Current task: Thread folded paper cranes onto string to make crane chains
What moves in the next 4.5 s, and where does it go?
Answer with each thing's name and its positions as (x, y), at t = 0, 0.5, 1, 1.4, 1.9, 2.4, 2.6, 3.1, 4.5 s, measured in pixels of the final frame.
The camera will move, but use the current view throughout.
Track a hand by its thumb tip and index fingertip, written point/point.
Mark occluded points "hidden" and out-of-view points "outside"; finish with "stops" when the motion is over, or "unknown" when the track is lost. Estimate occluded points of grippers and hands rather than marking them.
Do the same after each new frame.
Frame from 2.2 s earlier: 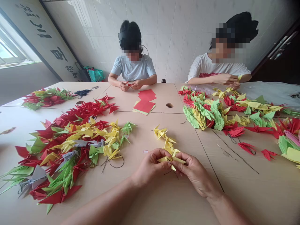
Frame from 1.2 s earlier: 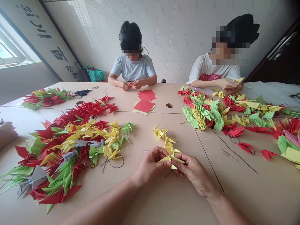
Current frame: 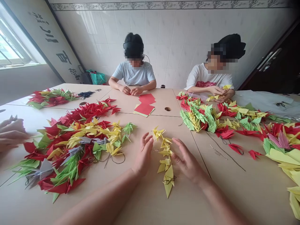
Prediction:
yellow paper crane chain: (166, 161) (158, 171) (164, 174) (163, 173) (164, 172) (164, 173) (163, 174) stops
left hand: (151, 139)/(150, 134) (159, 145)/(159, 137) (169, 160)/(172, 160) (167, 155)/(167, 146) (165, 151)/(166, 147) stops
right hand: (172, 153)/(172, 140) (173, 145)/(172, 141) (170, 145)/(169, 141) (173, 144)/(173, 146) (174, 146)/(173, 147) (173, 145)/(174, 146) (173, 148)/(171, 139) (173, 147)/(171, 142) (175, 145)/(171, 139)

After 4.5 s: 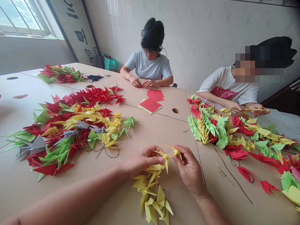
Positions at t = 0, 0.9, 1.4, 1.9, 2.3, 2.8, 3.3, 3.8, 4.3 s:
left hand: (164, 159)/(164, 155) (164, 158)/(162, 155) (163, 160)/(163, 154) (163, 157)/(162, 153) (163, 158)/(162, 153) (164, 159)/(162, 153) (164, 159)/(162, 153) (164, 159)/(162, 152) (159, 161)/(162, 148)
right hand: (175, 154)/(172, 146) (173, 157)/(170, 144) (171, 158)/(167, 145) (173, 158)/(166, 147) (174, 157)/(167, 145) (174, 155)/(174, 151) (173, 158)/(171, 155) (169, 160)/(167, 148) (172, 157)/(169, 150)

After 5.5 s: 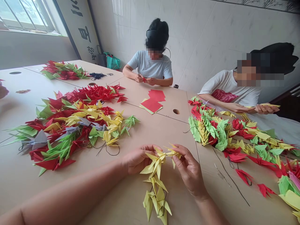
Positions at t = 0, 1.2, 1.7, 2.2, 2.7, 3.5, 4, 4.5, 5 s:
yellow paper crane chain: (157, 180) (162, 182) (160, 182) (159, 182) (159, 183) (163, 176) (161, 170) (157, 161) (156, 160)
left hand: (160, 157)/(162, 151) (159, 159)/(165, 153) (160, 160)/(166, 154) (162, 160)/(167, 154) (162, 160)/(167, 154) (165, 170)/(164, 156) (163, 158)/(163, 153) (157, 151)/(160, 149) (157, 151)/(160, 151)
right hand: (175, 157)/(172, 150) (171, 157)/(169, 151) (168, 159)/(165, 150) (167, 161)/(162, 149) (167, 161)/(161, 157) (176, 153)/(173, 152) (178, 152)/(175, 151) (177, 154)/(175, 152) (176, 155)/(173, 153)

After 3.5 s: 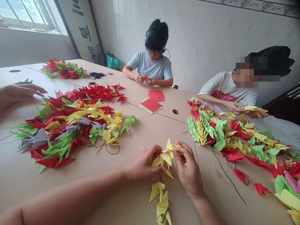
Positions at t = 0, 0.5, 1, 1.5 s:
yellow paper crane chain: (162, 175) (160, 169) (156, 160) (155, 159)
left hand: (164, 169)/(163, 156) (162, 156)/(162, 152) (157, 150)/(160, 148) (157, 150)/(160, 150)

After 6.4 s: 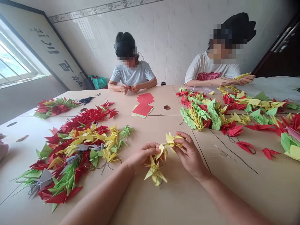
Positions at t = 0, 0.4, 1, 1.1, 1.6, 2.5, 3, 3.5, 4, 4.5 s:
yellow paper crane chain: (160, 155) (159, 155) (159, 157) (158, 158) (158, 160) (157, 159) (157, 160) (157, 161) (156, 161) (158, 157)
left hand: (161, 150)/(161, 153) (158, 151)/(158, 156) (157, 154)/(158, 161) (157, 155)/(159, 161) (158, 157)/(159, 164) (160, 149)/(163, 152) (161, 154)/(163, 155) (162, 154)/(165, 154) (162, 153)/(163, 156) (157, 144)/(161, 151)
right hand: (173, 145)/(172, 143) (176, 146)/(172, 144) (174, 148)/(169, 146) (174, 149)/(168, 148) (173, 151)/(166, 152) (170, 152)/(166, 142) (170, 155)/(165, 144) (170, 156)/(165, 144) (170, 158)/(161, 154) (171, 151)/(165, 149)

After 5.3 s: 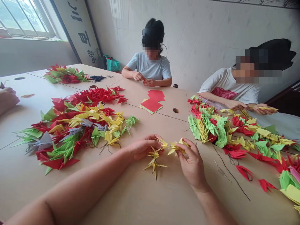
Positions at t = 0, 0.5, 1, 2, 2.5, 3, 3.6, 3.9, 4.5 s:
yellow paper crane chain: (163, 152) (165, 151) (166, 153) stops

